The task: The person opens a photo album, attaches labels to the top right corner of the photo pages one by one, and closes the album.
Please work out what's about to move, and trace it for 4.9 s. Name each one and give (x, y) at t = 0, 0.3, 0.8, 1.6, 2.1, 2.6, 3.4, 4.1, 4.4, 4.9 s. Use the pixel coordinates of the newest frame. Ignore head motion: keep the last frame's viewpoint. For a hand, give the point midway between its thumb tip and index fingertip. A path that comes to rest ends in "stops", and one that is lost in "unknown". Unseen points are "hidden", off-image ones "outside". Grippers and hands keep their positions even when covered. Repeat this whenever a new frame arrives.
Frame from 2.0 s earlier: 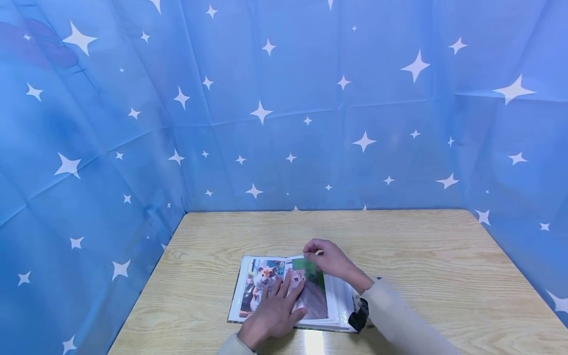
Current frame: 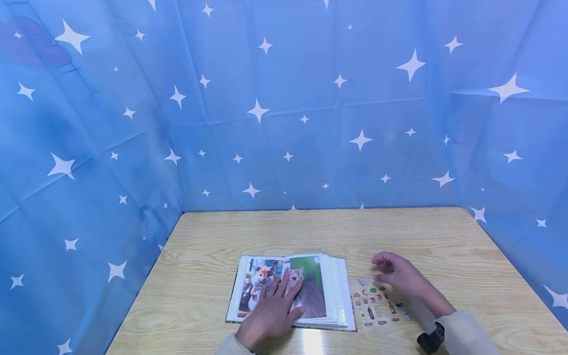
clear sticker sheet: (380, 302) (380, 302) (380, 302) (377, 300) (378, 298) (385, 290) (378, 281) (360, 284) (354, 284) (346, 290)
small striped label sticker: hidden hidden hidden hidden hidden hidden (364, 253) (347, 257) (343, 259) (337, 263)
right hand: (380, 273) (382, 276) (384, 279) (386, 278) (391, 272) (398, 261) (396, 254) (377, 260) (373, 260) (365, 264)

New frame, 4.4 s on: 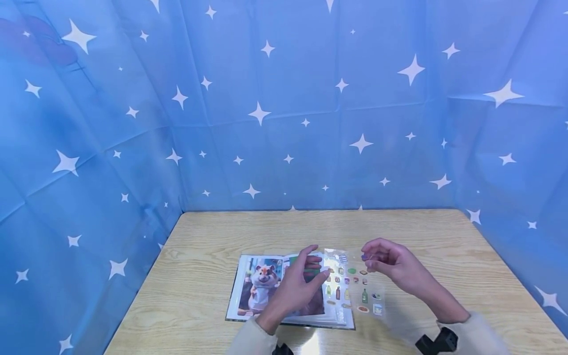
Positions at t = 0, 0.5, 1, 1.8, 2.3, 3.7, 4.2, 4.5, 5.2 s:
clear sticker sheet: (353, 282) (345, 287) (339, 291) (334, 297) (332, 299) stops
small striped label sticker: (342, 258) (336, 262) (332, 265) (338, 271) (337, 274) (337, 278) (338, 278) (341, 276) (346, 269)
right hand: (371, 259) (364, 264) (360, 261) (345, 271) (344, 275) (347, 280) (347, 280) (351, 279) (356, 269)

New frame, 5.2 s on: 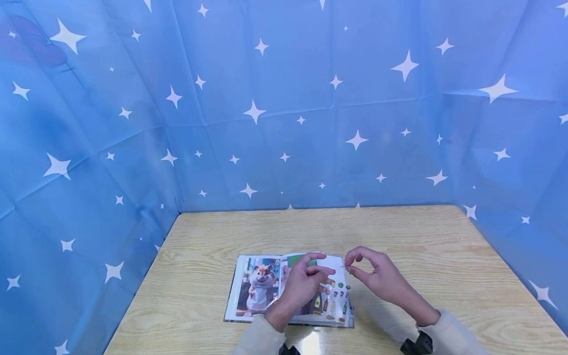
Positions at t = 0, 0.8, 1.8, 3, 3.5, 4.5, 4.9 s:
clear sticker sheet: (328, 297) (350, 300) (372, 303) (384, 307) stops
left hand: (335, 264) (346, 267) (357, 272) (358, 267) (342, 264) (324, 279) (324, 289)
right hand: (354, 267) (358, 264) (361, 260) (363, 261) (360, 259) (351, 257) (346, 257)

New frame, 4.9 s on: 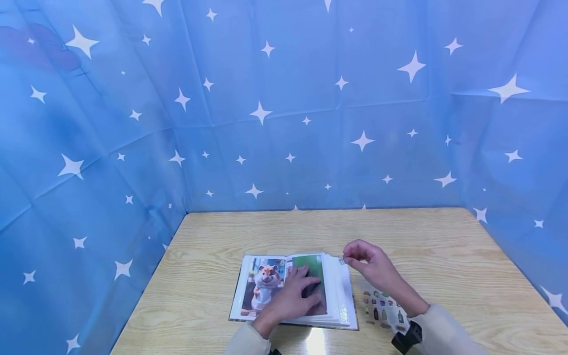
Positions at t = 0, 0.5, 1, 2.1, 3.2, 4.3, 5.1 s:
small striped label sticker: (342, 260) (336, 259) (322, 259) stops
right hand: (351, 258) (344, 258) (333, 255) (326, 254) stops

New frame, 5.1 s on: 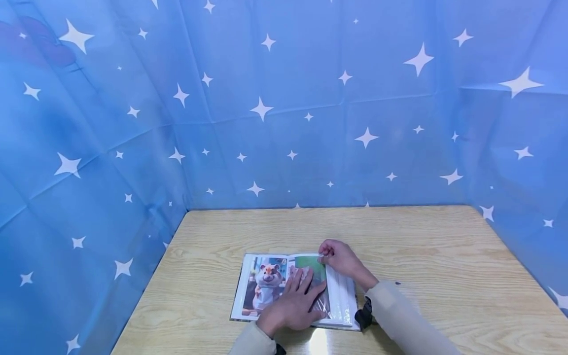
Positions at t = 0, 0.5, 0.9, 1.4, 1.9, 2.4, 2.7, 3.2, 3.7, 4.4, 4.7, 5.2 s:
photo album: (295, 291) (295, 291) (295, 291) (295, 291) (295, 291) (295, 291) (295, 291) (295, 291) (296, 289) (300, 288) (307, 288) (319, 290)
right hand: (327, 257) (330, 254) (332, 257) (339, 261) (339, 268) (337, 277) stops

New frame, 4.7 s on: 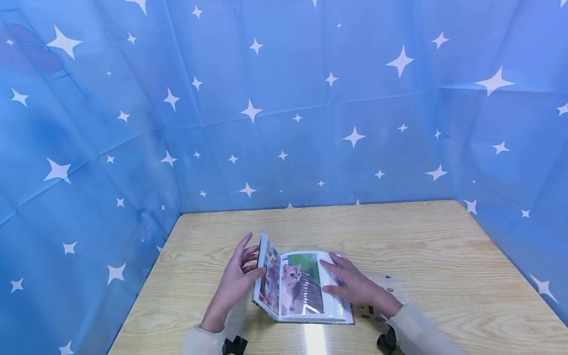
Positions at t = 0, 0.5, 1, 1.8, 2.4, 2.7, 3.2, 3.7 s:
photo album: (300, 284) (312, 286) stops
left hand: (265, 251) (292, 250) (307, 254) (334, 264) (333, 267) (328, 272) (334, 282) (337, 288)

